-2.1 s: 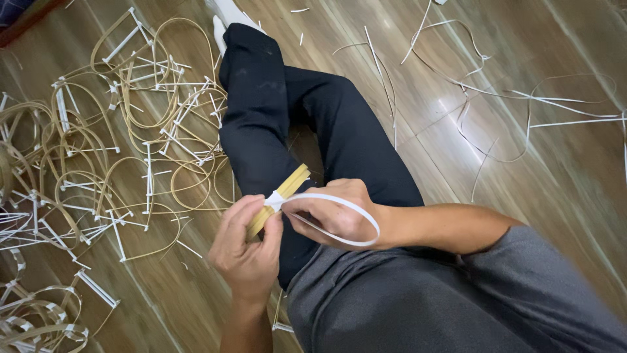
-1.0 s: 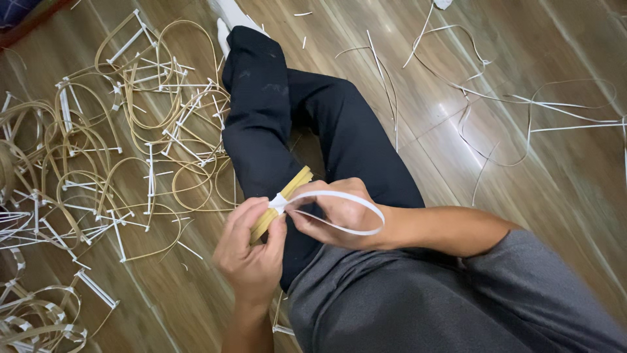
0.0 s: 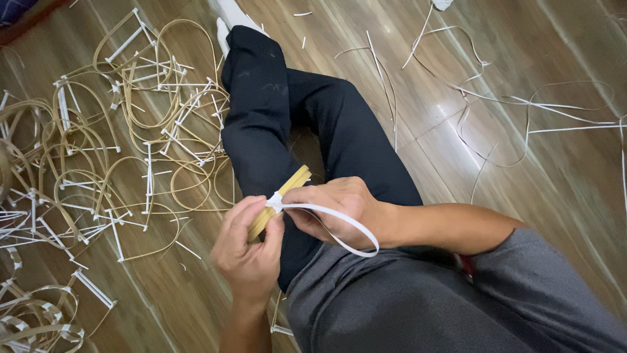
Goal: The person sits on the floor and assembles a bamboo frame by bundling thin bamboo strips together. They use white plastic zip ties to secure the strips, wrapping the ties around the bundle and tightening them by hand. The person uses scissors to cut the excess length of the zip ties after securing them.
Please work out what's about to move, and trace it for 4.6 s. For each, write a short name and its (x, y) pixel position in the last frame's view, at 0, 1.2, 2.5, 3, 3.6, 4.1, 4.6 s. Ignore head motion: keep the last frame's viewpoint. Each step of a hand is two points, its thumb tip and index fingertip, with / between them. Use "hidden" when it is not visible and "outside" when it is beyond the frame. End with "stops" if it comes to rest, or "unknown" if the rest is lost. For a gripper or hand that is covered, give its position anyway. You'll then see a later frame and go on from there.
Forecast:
U-shaped bamboo frame: (279, 199) (278, 201) (271, 249) (266, 249) (262, 261) (279, 252) (289, 246)
white plastic tie strip: (341, 216) (338, 201) (331, 293) (325, 288) (282, 170) (279, 169) (284, 171)
left hand: (275, 214)/(261, 202) (274, 211)/(261, 199) (283, 246)/(272, 232) (279, 244)/(268, 231) (278, 247)/(271, 233) (288, 250)/(271, 238) (291, 249)/(280, 240)
right hand: (291, 210)/(288, 197) (290, 213)/(290, 200) (290, 235)/(273, 215) (273, 208)/(266, 198) (295, 244)/(273, 232) (311, 262)/(291, 253) (312, 260)/(294, 246)

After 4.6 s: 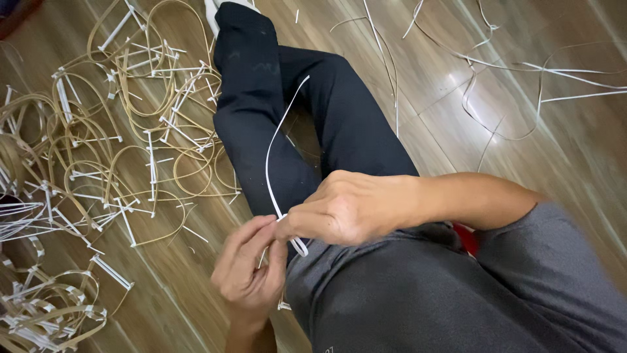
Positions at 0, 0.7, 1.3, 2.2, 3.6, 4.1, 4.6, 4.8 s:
U-shaped bamboo frame: (278, 227) (291, 227) (294, 216) (309, 199) (319, 210) (331, 193) (298, 210) (299, 212)
white plastic tie strip: (269, 152) (260, 187) (262, 159) (364, 279) (298, 174) (256, 289) (271, 291) (270, 293)
left hand: (283, 230)/(271, 221) (282, 232)/(276, 227) (279, 227)/(279, 220) (278, 218)/(279, 203) (311, 220)/(293, 204) (296, 229)/(283, 217) (293, 230)/(285, 231) (291, 230)/(282, 234)
right hand: (300, 241)/(280, 228) (274, 207)/(258, 160) (279, 206)/(257, 145) (320, 228)/(317, 221) (301, 197)/(287, 170) (291, 256)/(273, 247) (304, 227)/(285, 176) (301, 227)/(283, 183)

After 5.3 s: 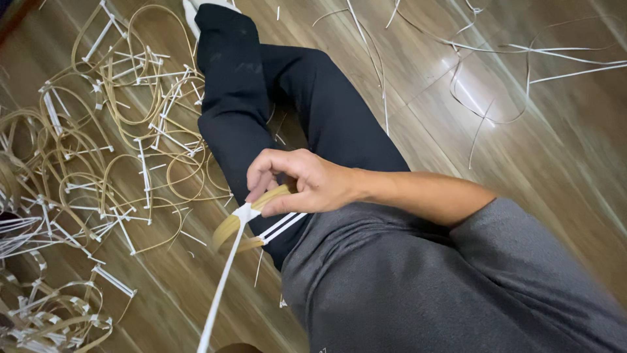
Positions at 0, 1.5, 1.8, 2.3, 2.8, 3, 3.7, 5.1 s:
U-shaped bamboo frame: (253, 212) (253, 224) (237, 239) (238, 249) (237, 255) (237, 255) (240, 256) (276, 238)
white plastic tie strip: (223, 279) (225, 290) (224, 296) (250, 301) (260, 303) (269, 303) (269, 308) (201, 256)
left hand: (235, 269)/(222, 266) (243, 244)/(242, 253) (241, 250)/(243, 255) (244, 271)/(239, 268) (246, 289)/(244, 277) (248, 287)/(243, 277) (249, 298)/(245, 280) (252, 254)/(256, 250)
right hand: (267, 213)/(253, 187) (264, 230)/(250, 213) (259, 245)/(243, 235) (260, 254)/(243, 246) (263, 261)/(249, 254) (267, 259)/(252, 259) (275, 257)/(252, 264) (277, 256)/(272, 261)

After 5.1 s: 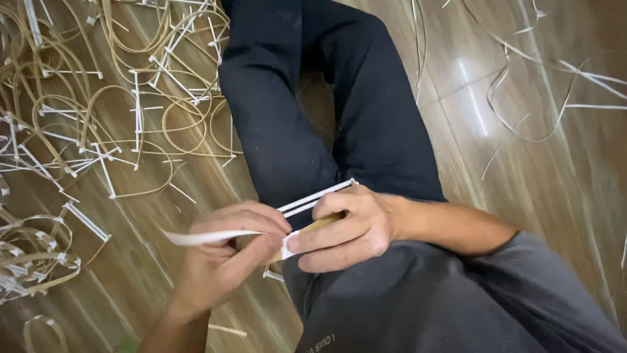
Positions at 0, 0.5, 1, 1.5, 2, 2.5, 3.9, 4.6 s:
U-shaped bamboo frame: (309, 230) (285, 244) (283, 224) (274, 198) (290, 189) (278, 192) (279, 249) (315, 243)
white plastic tie strip: (220, 236) (262, 303) (269, 305) (268, 276) (283, 269) (288, 248) (350, 238) (370, 246)
left hand: (276, 242)/(282, 239) (270, 245)/(268, 242) (272, 246)/(271, 245) (264, 238)/(263, 233) (284, 235)/(279, 239) (257, 226)/(247, 208) (327, 221)/(338, 195) (357, 245)/(363, 234)
right hand: (312, 253)/(305, 258) (300, 228)/(280, 226) (297, 221)/(272, 198) (310, 229)/(298, 206) (274, 243)/(272, 237) (271, 235)/(266, 236) (331, 227)/(307, 211) (358, 235)/(330, 220)

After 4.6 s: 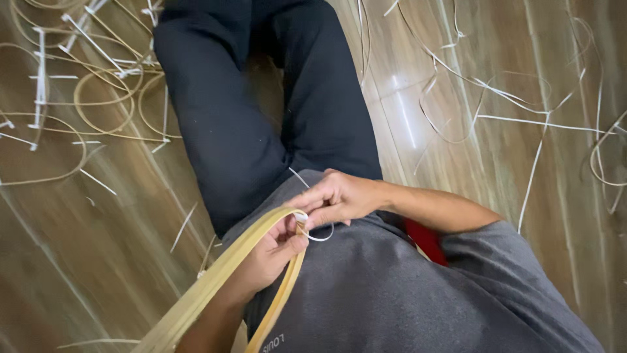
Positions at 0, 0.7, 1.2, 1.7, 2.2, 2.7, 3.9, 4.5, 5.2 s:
U-shaped bamboo frame: (260, 235) (246, 234) (231, 230) (233, 230) (232, 234) (232, 236) (222, 226) (218, 228) (227, 219)
white plastic tie strip: (321, 237) (327, 234) (293, 230) (291, 231) (297, 227) (304, 218) (302, 216) (301, 218) (306, 243)
left hand: (304, 237)/(310, 226) (307, 242)/(310, 230) (293, 263)/(291, 261) (292, 245)/(290, 245) (302, 240)/(299, 236) (306, 236)/(304, 225) (309, 228)/(305, 220) (304, 234)/(300, 231) (259, 207)/(246, 208)
right hand: (309, 226)/(280, 209) (311, 222)/(282, 202) (310, 218)/(279, 198) (311, 220)/(279, 195) (311, 223)/(278, 198) (313, 226)/(281, 201) (313, 227)/(278, 192) (309, 225)/(273, 188) (309, 226)/(273, 183)

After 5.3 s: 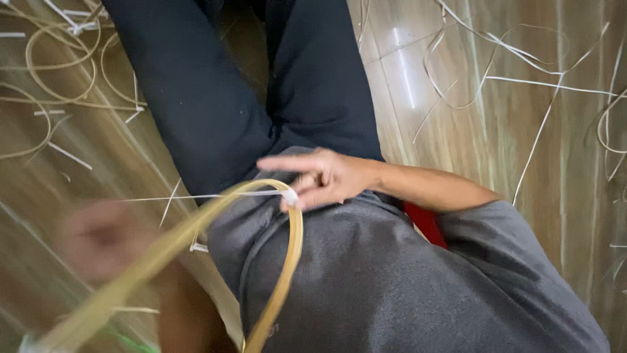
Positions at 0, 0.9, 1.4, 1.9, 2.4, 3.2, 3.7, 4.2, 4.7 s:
U-shaped bamboo frame: (211, 214) (218, 213) (233, 206) (158, 161) (137, 143) (178, 100) (162, 96) (154, 93) (131, 99)
white plastic tie strip: (206, 196) (254, 247) (270, 190) (155, 151) (162, 131) (171, 103) (149, 97) (140, 96) (115, 103)
black scissors: hidden hidden hidden hidden (346, 111) (343, 110) (367, 82) (375, 66) (408, 49)
left hand: (143, 202)/(129, 205) (276, 190)/(271, 189) (247, 184)/(237, 181) (215, 191)/(236, 187) (116, 204)/(148, 199) (115, 215)/(142, 218) (82, 212)/(114, 217) (76, 216)/(110, 219) (37, 234)/(85, 241)
right hand: (299, 209)/(260, 163) (294, 209)/(260, 153) (289, 208)/(254, 149) (325, 108)/(321, 41) (343, 116)/(344, 111) (352, 110)/(353, 106) (376, 94)/(383, 88) (362, 80)/(383, 78) (391, 67)/(399, 69)

